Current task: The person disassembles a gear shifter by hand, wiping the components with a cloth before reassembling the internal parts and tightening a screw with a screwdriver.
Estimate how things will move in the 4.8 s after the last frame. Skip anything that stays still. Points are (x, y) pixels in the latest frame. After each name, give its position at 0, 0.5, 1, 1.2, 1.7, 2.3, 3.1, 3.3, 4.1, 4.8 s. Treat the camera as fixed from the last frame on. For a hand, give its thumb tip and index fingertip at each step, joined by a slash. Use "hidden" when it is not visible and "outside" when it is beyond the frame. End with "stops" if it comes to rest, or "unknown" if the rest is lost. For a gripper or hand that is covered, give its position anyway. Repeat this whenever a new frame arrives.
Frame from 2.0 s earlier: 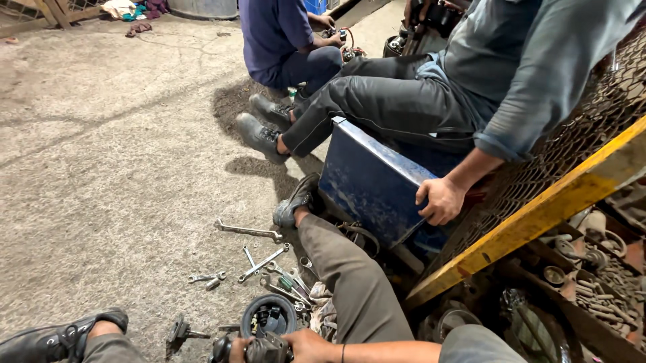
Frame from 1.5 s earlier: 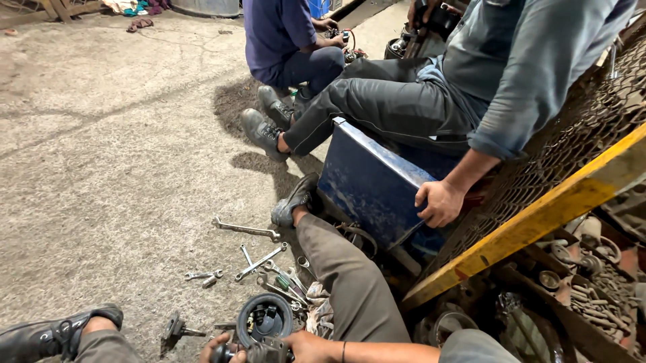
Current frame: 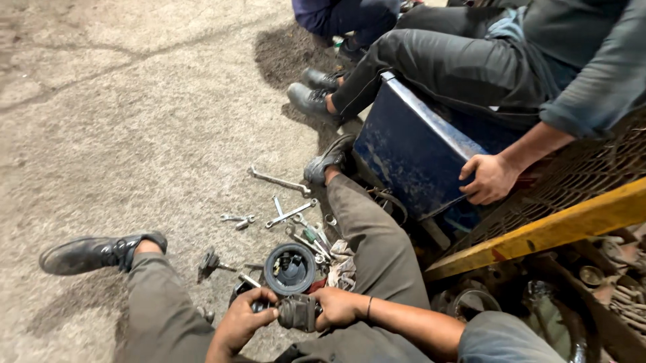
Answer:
black gear shifter with round knob: (293, 312) (292, 313) (293, 314) (295, 313) (302, 290) (303, 277) hidden hidden (302, 256) (258, 262)
left hand: (276, 312)/(275, 303) (274, 314)/(272, 306) (276, 304)/(274, 308) (277, 304)/(275, 308) (282, 263)/(258, 243) (341, 214)/(319, 181) (397, 231)/(404, 193) (407, 213)/(429, 174) (286, 249)/(266, 238) (246, 285)/(268, 248)
right hand: (316, 328)/(305, 318) (314, 331)/(302, 322) (317, 331)/(308, 321) (318, 331)/(308, 319) (309, 313)/(303, 303) (312, 303)/(309, 295) (313, 301)/(303, 291) (305, 306)/(293, 292) (309, 284)/(304, 276) (301, 261)/(288, 248)

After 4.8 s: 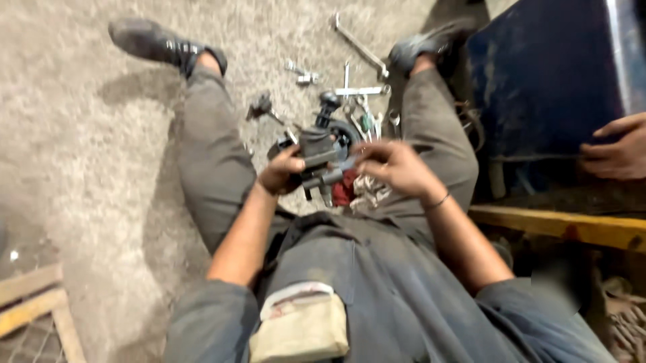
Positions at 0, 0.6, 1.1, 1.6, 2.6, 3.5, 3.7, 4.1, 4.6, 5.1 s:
black gear shifter with round knob: (318, 149) (344, 160) (355, 167) (359, 168) (363, 171) (363, 178) (360, 172) (351, 175) (347, 200) (337, 203)
left hand: (301, 165)/(330, 140) (337, 171)/(342, 160) (349, 172)/(352, 168) (364, 193)/(361, 162) (365, 196)/(357, 168) (359, 201)/(353, 181) (355, 195)/(348, 178) (348, 192)/(343, 182) (343, 212)/(341, 194) (324, 214)/(322, 202)
right hand: (361, 168)/(352, 150) (358, 157)/(356, 138) (372, 155)/(369, 147) (353, 119)/(336, 120) (359, 143)/(344, 145) (378, 154)/(374, 164) (381, 150)/(374, 160) (381, 158)/(365, 158) (379, 155)/(365, 152) (359, 184)/(352, 190)

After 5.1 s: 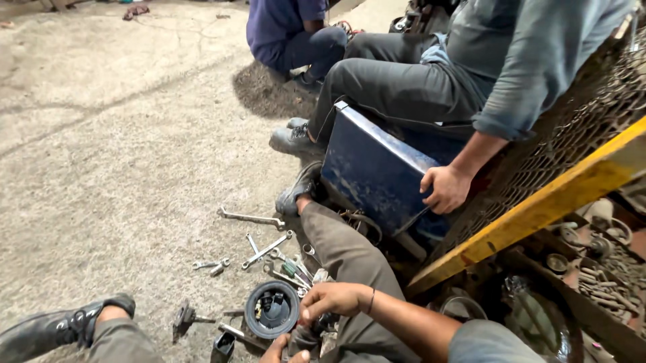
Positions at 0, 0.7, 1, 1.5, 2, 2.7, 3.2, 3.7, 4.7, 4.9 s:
black gear shifter with round knob: (306, 338) (308, 339) (313, 344) (300, 338) (254, 321) (243, 320) (247, 312) (245, 300) (264, 310) (287, 314)
dirty white cloth: (327, 341) (327, 341) (327, 341) (327, 341) (327, 341) (302, 297) (281, 297) (207, 324) (222, 326) (232, 314)
left hand: (305, 354)/(299, 341) (305, 355)/(301, 346) outside/(308, 333) (310, 358)/(301, 322) (264, 324)/(268, 319) (258, 317)/(254, 313) (266, 316)/(255, 307) (265, 306)/(257, 291) (295, 325)/(281, 306) (309, 329)/(286, 304)
right hand: (305, 315)/(305, 322) (308, 318)/(310, 325) (287, 332)/(291, 334) (260, 302)/(257, 304) (293, 294)/(294, 299) (317, 298)/(320, 290) (316, 284)/(323, 279) (268, 303)/(258, 276) (276, 294)/(270, 293) (276, 298)/(271, 297)

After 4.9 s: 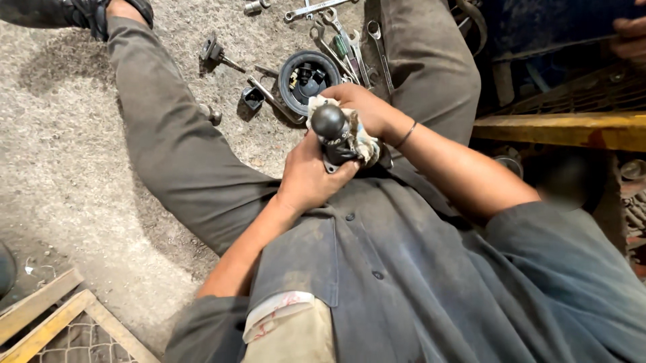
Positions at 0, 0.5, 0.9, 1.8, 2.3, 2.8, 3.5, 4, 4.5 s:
black gear shifter with round knob: (334, 136) (339, 147) (328, 135) (342, 137) (336, 126) hidden hidden (316, 131) (304, 118)
dirty white cloth: (358, 136) (327, 90) (368, 150) (374, 77) (375, 125) (336, 169) (354, 168) (347, 155) (362, 95)
left hand: (354, 163)/(336, 123) (356, 186)/(349, 129) (343, 169)/(333, 103) (347, 166)/(345, 115) (350, 166)/(332, 125) (344, 175)/(323, 148) unknown
right hand: (322, 110)/(316, 107) (316, 67)/(317, 65) (341, 112)/(325, 113) (296, 85)/(317, 57) (359, 96)/(348, 73) (315, 156)/(332, 122) (322, 153)/(317, 109) (327, 141)/(330, 103) (401, 25)/(376, 28)

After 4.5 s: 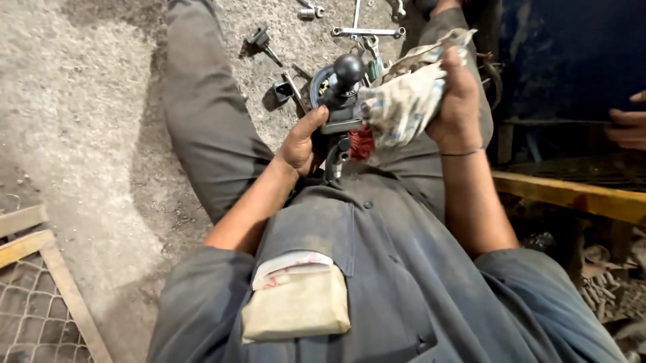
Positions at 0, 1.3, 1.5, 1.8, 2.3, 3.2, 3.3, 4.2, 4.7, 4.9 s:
black gear shifter with round knob: (341, 106) (344, 132) (353, 138) (356, 140) (350, 132) (325, 126) (325, 125) (347, 138) (345, 155) (359, 167)
dirty white cloth: (406, 99) (380, 160) (378, 187) (375, 189) (374, 182) (419, 181) (422, 187) (426, 207) stops
left hand: (323, 107)/(349, 102) (339, 149)/(342, 123) (356, 159)/(347, 105) (360, 164)/(356, 120) (352, 148)/(350, 130) (323, 130)/(322, 131) (324, 130)/(324, 130) (344, 148)/(349, 136) (349, 162)/(352, 141) (361, 182)/(363, 159)
right hand: (455, 50)/(429, 47) (367, 134)/(355, 118) (363, 165)/(349, 141) (361, 171)/(350, 148) (359, 153)/(358, 128) (403, 208)/(413, 188) (404, 214)/(414, 205) (400, 105)/(392, 83) (370, 137)/(368, 143) (378, 134)/(377, 145)

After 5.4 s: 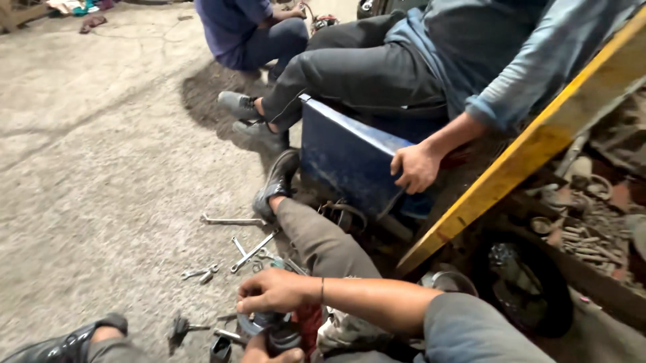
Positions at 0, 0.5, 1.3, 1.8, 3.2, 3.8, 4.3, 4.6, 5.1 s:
black gear shifter with round knob: (282, 333) (279, 328) (283, 337) (277, 342) (269, 335) (294, 328) (287, 322) (278, 323) (262, 329)
left hand: (296, 354)/(289, 324) (293, 345)/(285, 321) (295, 349)/(297, 339) (286, 349)/(288, 333) (268, 332)/(276, 324) (301, 346)/(293, 316) (290, 340)/(288, 320) (276, 338)/(285, 321) (263, 338)/(269, 327)
right hand: (243, 311)/(245, 306) (264, 333)/(254, 314) (277, 322)/(279, 316) (277, 321)/(280, 313) (269, 309)/(278, 307) (269, 301)/(273, 303) (262, 255)/(257, 242) (277, 88)/(283, 54) (250, 290)/(242, 285)

